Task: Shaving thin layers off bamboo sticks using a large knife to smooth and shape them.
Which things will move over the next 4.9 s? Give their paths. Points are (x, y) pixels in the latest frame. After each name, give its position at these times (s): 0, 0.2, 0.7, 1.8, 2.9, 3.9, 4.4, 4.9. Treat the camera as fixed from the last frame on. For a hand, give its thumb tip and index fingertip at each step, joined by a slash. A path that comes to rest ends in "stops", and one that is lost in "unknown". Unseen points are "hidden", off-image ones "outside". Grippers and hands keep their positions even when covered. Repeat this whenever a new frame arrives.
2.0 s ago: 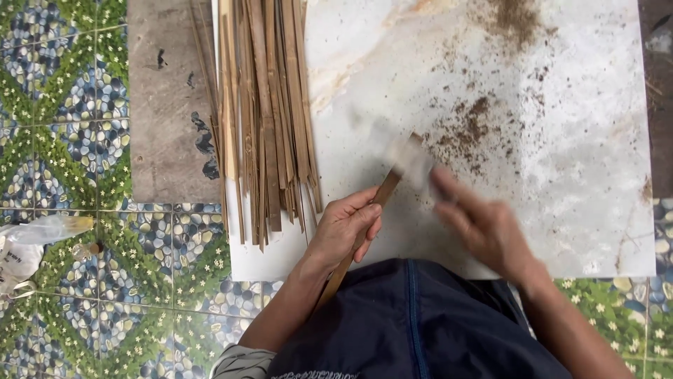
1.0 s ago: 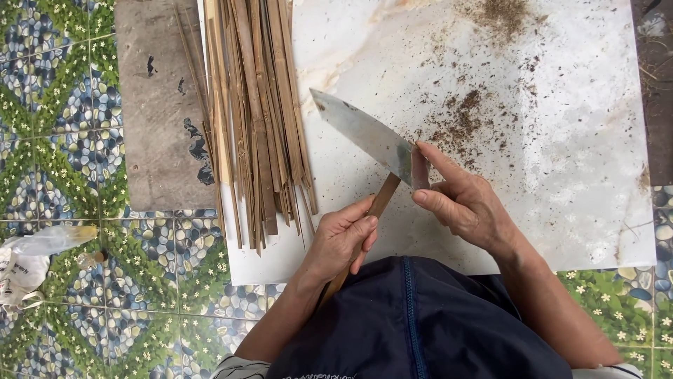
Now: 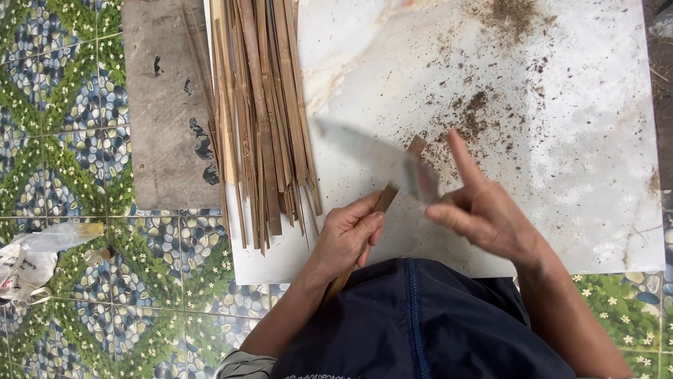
large steel knife: (393, 165) (377, 184) (420, 125) (393, 165) (407, 145) (404, 161) (407, 147) (386, 176)
left hand: (380, 214)/(391, 197) (380, 216)/(387, 221) (376, 205)/(387, 182) (374, 200)/(385, 178) (376, 200)/(386, 173) (374, 196)/(384, 174) (372, 195)/(387, 177) (370, 199)/(384, 187)
right hand: (429, 211)/(445, 132) (413, 222)/(435, 133) (444, 181)/(443, 129) (425, 204)/(415, 170) (438, 188)/(433, 154) (432, 206)/(422, 171) (440, 198)/(432, 162) (422, 218)/(412, 181)

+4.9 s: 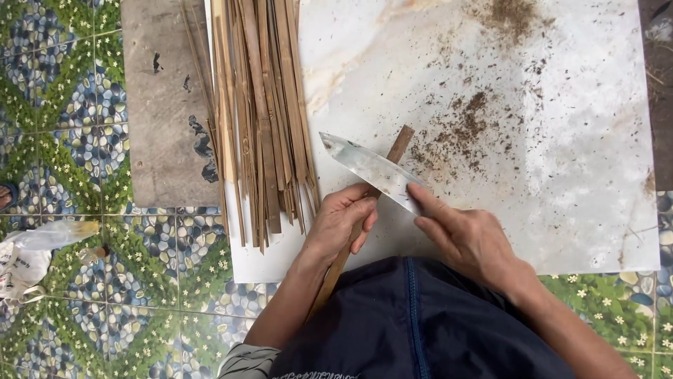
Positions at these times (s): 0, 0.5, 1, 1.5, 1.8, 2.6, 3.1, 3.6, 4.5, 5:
large steel knife: (387, 178) (392, 147) (459, 117) (451, 118) (463, 111) (483, 82) (462, 92) (461, 101) (395, 144) (387, 173)
flat brown bamboo stick: (361, 216) (369, 220) (368, 207) (370, 198) (369, 199) (395, 203) (390, 208) (387, 209) (362, 214) (362, 214)
left hand: (371, 200)/(386, 189) (376, 208)/(388, 187) (375, 184)/(391, 170) (379, 182)/(389, 153) (383, 186)/(389, 173) (398, 194)/(410, 189) (394, 194)/(407, 174) (400, 205)/(401, 177) (376, 189)/(386, 171) (380, 187)/(383, 203)
right hand: (422, 220)/(413, 183) (432, 195)/(426, 141) (456, 166)/(456, 118) (455, 173)/(443, 146) (465, 160)/(449, 170) (455, 134)/(463, 98) (422, 144)/(480, 76) (414, 162)/(478, 88) (428, 193)/(425, 153) (423, 208)/(416, 177)

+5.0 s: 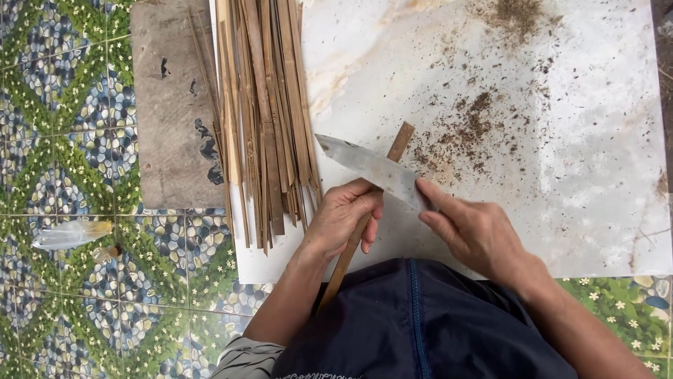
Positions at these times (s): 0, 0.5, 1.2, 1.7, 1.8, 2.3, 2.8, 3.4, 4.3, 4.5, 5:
large steel knife: (389, 176) (386, 164) (401, 154) (384, 176) (379, 171) (419, 134) (412, 157) (413, 138) (409, 145) (396, 174) (404, 160)
flat brown bamboo stick: (364, 217) (361, 214) (361, 204) (359, 210) (359, 207) (374, 212) (378, 205) (378, 203) (374, 205) stops
left hand: (381, 190)/(385, 206) (379, 187)/(382, 204) (381, 191)/(394, 172) (376, 189)/(381, 202) (374, 187)/(378, 199) (391, 202)/(399, 175) (375, 189)/(393, 175) (375, 192)/(389, 178) (374, 189)/(388, 174) (370, 189)/(383, 181) (373, 191)/(386, 173)
right hand: (426, 211)/(419, 179) (418, 204)/(414, 170) (433, 194)/(428, 160) (418, 203)/(410, 172) (413, 207)/(408, 172) (446, 176)/(447, 144) (438, 201)/(436, 167) (438, 194)/(435, 163) (433, 188)/(435, 157) (428, 211)/(423, 181) (436, 199)/(432, 170)

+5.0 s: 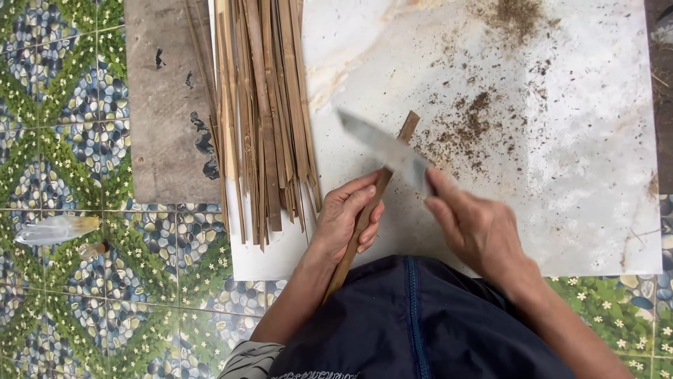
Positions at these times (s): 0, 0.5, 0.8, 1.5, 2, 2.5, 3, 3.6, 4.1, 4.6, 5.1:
large steel knife: (403, 159) (410, 134) (416, 137) (420, 147) (403, 180) (411, 169) (424, 140) (406, 172) (422, 152) (431, 129) (449, 139)
left hand: (371, 189)/(385, 171) (371, 188)/(384, 169) (369, 187)/(384, 168) (369, 187)/(387, 173) (367, 187)/(384, 180) (370, 190)/(386, 176) (372, 192)/(387, 174) (374, 195)/(388, 181) (377, 191)/(389, 175) (375, 187)/(390, 168) (379, 159)/(390, 184)
right hand: (434, 197)/(430, 170) (441, 177)/(443, 146) (442, 178)/(443, 151) (445, 192)/(444, 161) (439, 220)/(432, 187) (445, 211)/(440, 178) (453, 179)/(452, 154) (437, 209)/(435, 178) (449, 197)/(445, 167) (457, 188)/(452, 155) (453, 193)/(455, 151)

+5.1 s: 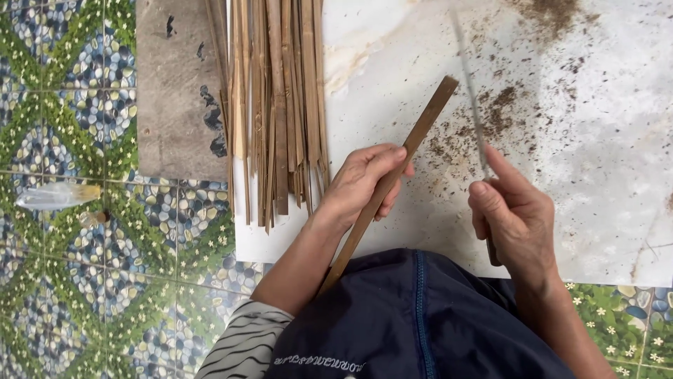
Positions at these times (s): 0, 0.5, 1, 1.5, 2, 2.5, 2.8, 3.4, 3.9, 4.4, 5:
large steel knife: (478, 132) (510, 99) (558, 69) (635, 54) (454, 125) (412, 172) (416, 176) (404, 182) (461, 119) (411, 172) (409, 177)
flat brown bamboo stick: (386, 184) (399, 189) (427, 195) (437, 157) (434, 145) (425, 140) (425, 139) (423, 142) (426, 147) stops
left hand: (400, 147)/(409, 175) (415, 173)/(430, 145) (418, 191)/(440, 175) (391, 206)/(411, 182) (406, 183)/(424, 164) (401, 175)/(400, 203) (400, 176)/(399, 202) (401, 176)/(393, 207) (397, 187)/(414, 160) (399, 189)/(412, 193) (401, 197)/(397, 216)
right hand: (477, 190)/(484, 145) (486, 147)/(502, 88) (499, 116)/(524, 76) (588, 79)/(634, 20) (475, 182)/(485, 142) (441, 213)/(443, 177) (443, 221)/(447, 179) (434, 225)/(432, 185) (479, 175)/(487, 142) (441, 213)/(444, 181) (439, 222)/(439, 182)

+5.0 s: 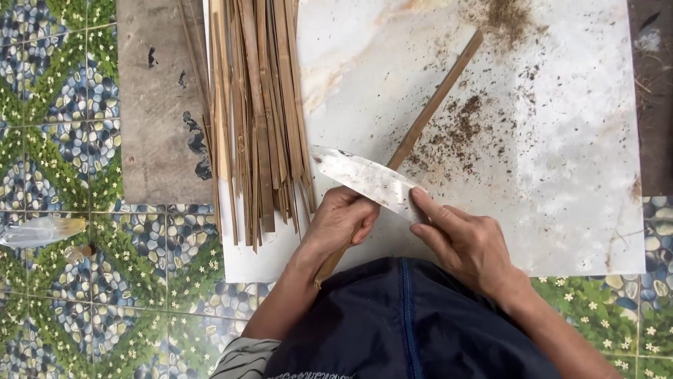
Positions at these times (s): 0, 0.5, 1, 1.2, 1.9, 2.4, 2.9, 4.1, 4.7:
large steel knife: (385, 186) (434, 132) (400, 172) (401, 171) (390, 190) (423, 151) (419, 149) (429, 132) (416, 144)
flat brown bamboo stick: (397, 159) (405, 162) (401, 160) (401, 156) (391, 154) (395, 152) (394, 143) (398, 146) (395, 149)
left hand: (379, 205)/(376, 223) (382, 206)/(394, 174) (378, 200)/(390, 193) (377, 195)/(390, 186) (369, 189)/(369, 220) (367, 185)/(390, 166) (368, 184)/(390, 167) (379, 200)/(395, 168) (375, 197)/(392, 171)
right hand: (416, 226)/(413, 188) (451, 188)/(458, 155) (426, 214)/(427, 183) (431, 214)/(431, 183) (420, 229)/(420, 194) (442, 201)/(443, 169) (442, 202)/(447, 167) (449, 179)/(451, 147) (442, 191)/(441, 160)

